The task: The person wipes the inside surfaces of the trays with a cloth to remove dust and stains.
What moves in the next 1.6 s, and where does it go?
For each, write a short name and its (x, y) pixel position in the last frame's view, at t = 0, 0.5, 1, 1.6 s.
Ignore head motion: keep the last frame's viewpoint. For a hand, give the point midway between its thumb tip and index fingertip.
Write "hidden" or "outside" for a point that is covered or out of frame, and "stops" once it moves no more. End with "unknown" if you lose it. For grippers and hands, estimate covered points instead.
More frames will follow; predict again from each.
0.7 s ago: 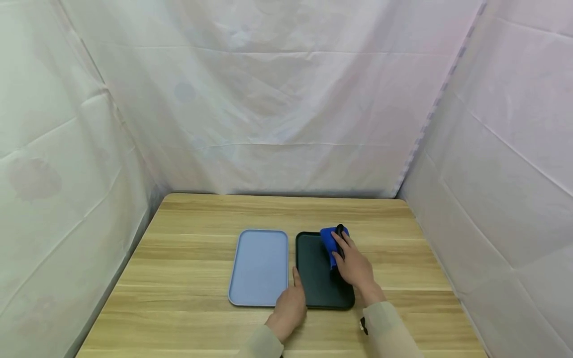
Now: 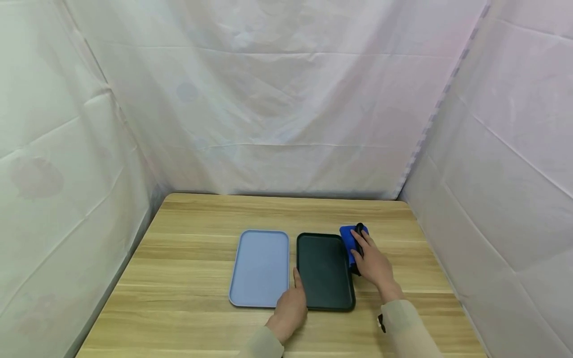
blue and black cloth: (354, 245) (362, 248) (364, 250) (364, 253)

